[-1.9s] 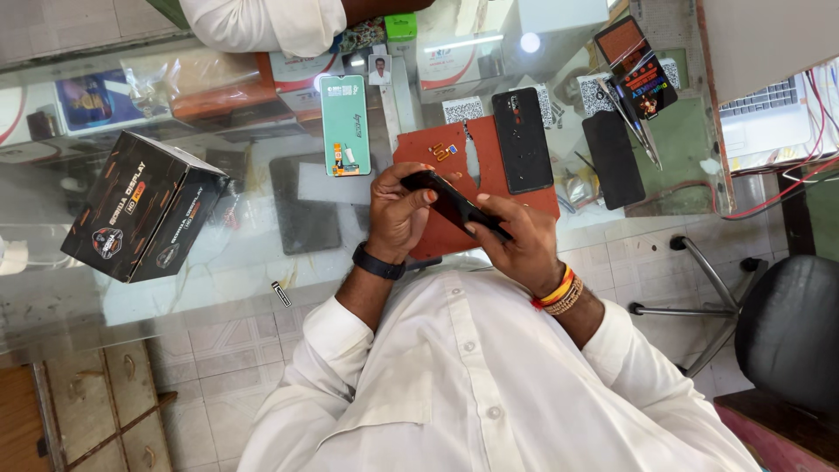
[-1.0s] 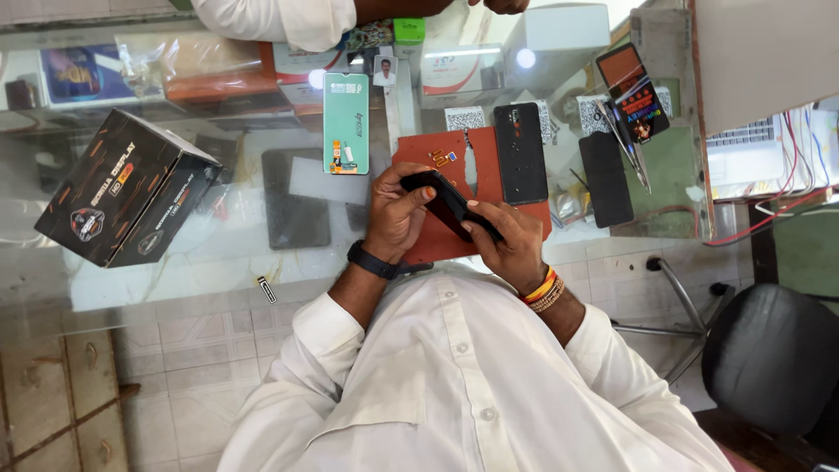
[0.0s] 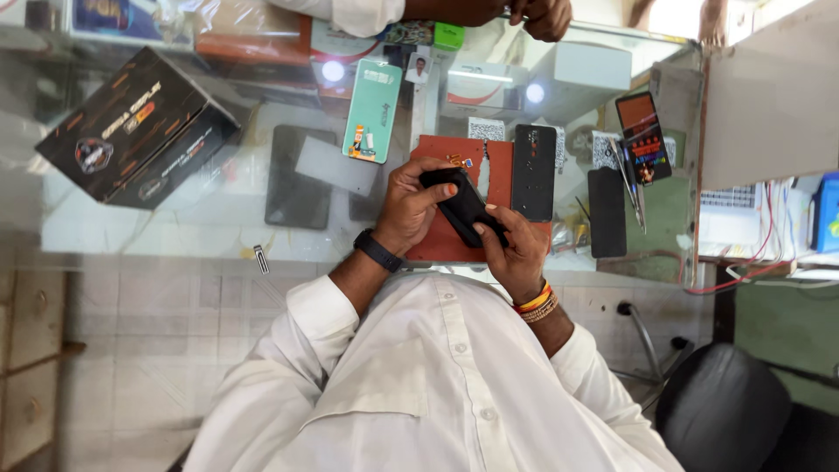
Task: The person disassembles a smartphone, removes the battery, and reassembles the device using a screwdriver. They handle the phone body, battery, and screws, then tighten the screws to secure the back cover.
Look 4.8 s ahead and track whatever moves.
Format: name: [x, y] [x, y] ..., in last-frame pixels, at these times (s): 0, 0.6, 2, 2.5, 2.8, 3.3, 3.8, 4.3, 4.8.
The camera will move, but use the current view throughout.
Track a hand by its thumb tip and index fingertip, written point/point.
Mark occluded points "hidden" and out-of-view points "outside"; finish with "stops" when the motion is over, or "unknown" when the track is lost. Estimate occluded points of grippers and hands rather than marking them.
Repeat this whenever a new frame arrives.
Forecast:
black Oppo smartphone: [463, 207] [467, 205] [451, 204] [450, 204] [453, 203] [457, 200] [472, 214] [452, 223] [451, 212]
left hand: [464, 179]/[460, 152] [470, 181]/[467, 155] [453, 175]/[448, 153] [453, 171]/[450, 148] [456, 169]/[453, 147] [460, 166]/[454, 144] [469, 173]/[461, 162] [423, 217]/[425, 210] [414, 214]/[423, 202]
right hand: [476, 221]/[489, 202] [481, 220]/[493, 202] [470, 219]/[479, 196] [467, 219]/[479, 197] [470, 218]/[481, 197] [473, 218]/[478, 194] [494, 225]/[484, 217] [488, 239]/[486, 225] [471, 237]/[469, 217]

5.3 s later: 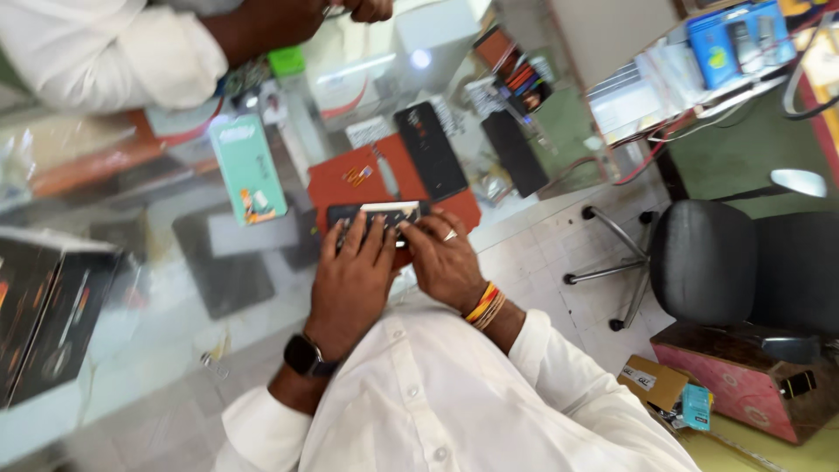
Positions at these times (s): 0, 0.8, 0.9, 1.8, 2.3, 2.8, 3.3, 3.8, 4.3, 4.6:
dark purple-handled screwdriver: [506, 106] [503, 93] [497, 99] [388, 155] [367, 163] [370, 202] [370, 209] [373, 206] stops
small orange flex cable: [358, 174] [358, 174] [358, 174] [358, 174] [362, 181] [356, 241] stops
left hand: [395, 272]/[391, 230] [412, 271]/[382, 221] [408, 266]/[375, 217] [355, 234]/[340, 216] [297, 275]/[284, 273] [334, 286]/[325, 287] [333, 244]/[322, 244] [342, 237]/[334, 238] stops
right hand: [411, 243]/[404, 221] [507, 88]/[518, 83] [506, 87]/[510, 79] [381, 162]/[380, 149] [366, 176]/[365, 164] [366, 223]/[364, 219] stops

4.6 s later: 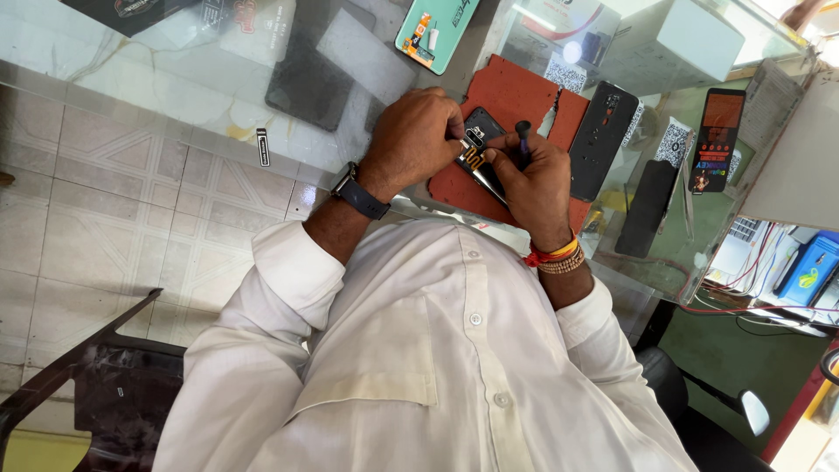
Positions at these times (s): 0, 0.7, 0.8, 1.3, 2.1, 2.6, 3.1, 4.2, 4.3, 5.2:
dark purple-handled screwdriver: [523, 139] [522, 140] [522, 140] [520, 140] [509, 155] [467, 197] [457, 194] [558, 215] [544, 209] [596, 176]
left hand: [456, 144]/[452, 137] [459, 148]/[454, 137] [460, 148]/[455, 137] [456, 145]/[455, 133] [459, 148]/[455, 133] [455, 141]/[451, 127] [470, 138]/[463, 114] [470, 209]/[484, 159] [466, 207]/[481, 159] [464, 197]/[475, 164]
right hand: [491, 152]/[493, 148] [490, 151]/[493, 148] [490, 152]/[493, 147] [490, 151]/[493, 145] [499, 158]/[501, 146] [472, 183]/[464, 158] [458, 191]/[462, 160] [551, 189]/[560, 181] [534, 187]/[542, 174] [582, 176]/[593, 165]

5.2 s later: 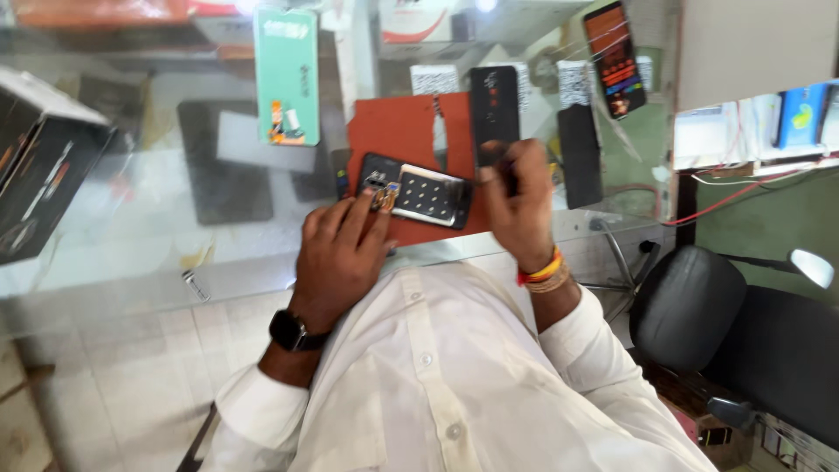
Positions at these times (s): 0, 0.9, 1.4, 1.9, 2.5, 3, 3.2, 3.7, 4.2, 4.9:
dark purple-handled screwdriver: [502, 164] [541, 174] [532, 167] [551, 170] [536, 175] [523, 173] [521, 173] [504, 188] [496, 192] [502, 188]
left hand: [393, 240]/[386, 208] [456, 261]/[446, 206] [455, 253]/[444, 208] [455, 254]/[457, 208] [454, 248]/[459, 208] stops
right hand: [490, 170]/[493, 156] [524, 179]/[572, 151] [520, 170]/[565, 145] [538, 173]/[595, 149] [522, 179]/[578, 148] [508, 177]/[559, 143] [506, 177]/[556, 144] [496, 187]/[523, 168] [482, 194]/[495, 172] [495, 185]/[503, 157]

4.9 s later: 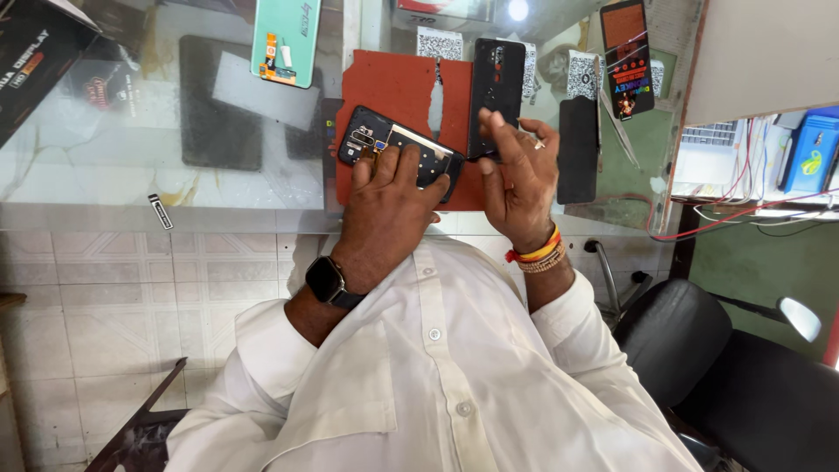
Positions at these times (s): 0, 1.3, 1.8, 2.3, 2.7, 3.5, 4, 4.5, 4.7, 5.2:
dark purple-handled screwdriver: [488, 157] [477, 154] [529, 147] [531, 152] [502, 168] [501, 169] [503, 178] [488, 182] [470, 184] [461, 180]
left hand: [439, 218]/[445, 177] [416, 224]/[414, 186] [420, 229]/[412, 192] [420, 232]/[414, 192] [421, 234]/[417, 192] [420, 236]/[419, 194] [420, 236]/[421, 193] stops
right hand: [482, 155]/[492, 122] [466, 162]/[494, 125] [515, 147]/[572, 123] [515, 150]/[574, 125] [486, 170]/[534, 139] [483, 171]/[532, 139] [481, 180]/[530, 153] [470, 183]/[510, 156] [457, 183]/[480, 163] [453, 184]/[464, 156]

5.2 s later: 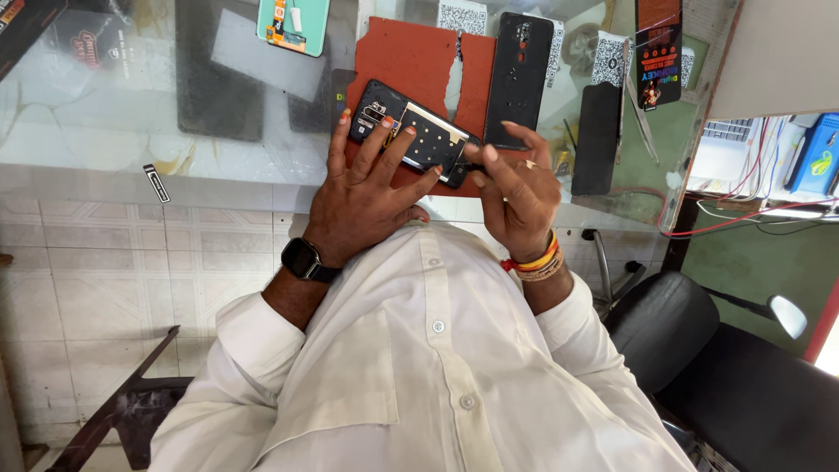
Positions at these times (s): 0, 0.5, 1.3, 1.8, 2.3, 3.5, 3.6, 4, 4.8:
dark purple-handled screwdriver: [480, 167] [482, 162] [479, 161] [478, 165] [476, 165] hidden hidden [566, 125] [574, 114]
left hand: [431, 221]/[436, 174] [442, 215]/[448, 173] [441, 213]/[445, 171] [444, 213]/[450, 171] [448, 210]/[451, 170] [386, 175]/[386, 145] [398, 186]/[399, 152] [409, 195]/[410, 144] [375, 154]/[352, 114]
right hand: [471, 171]/[486, 142] [470, 166]/[484, 136] [470, 166]/[485, 136] [470, 168]/[487, 140] [477, 165]/[483, 138] [463, 163]/[484, 142] [459, 164]/[478, 145] [540, 118]/[610, 97] [555, 108]/[629, 91]

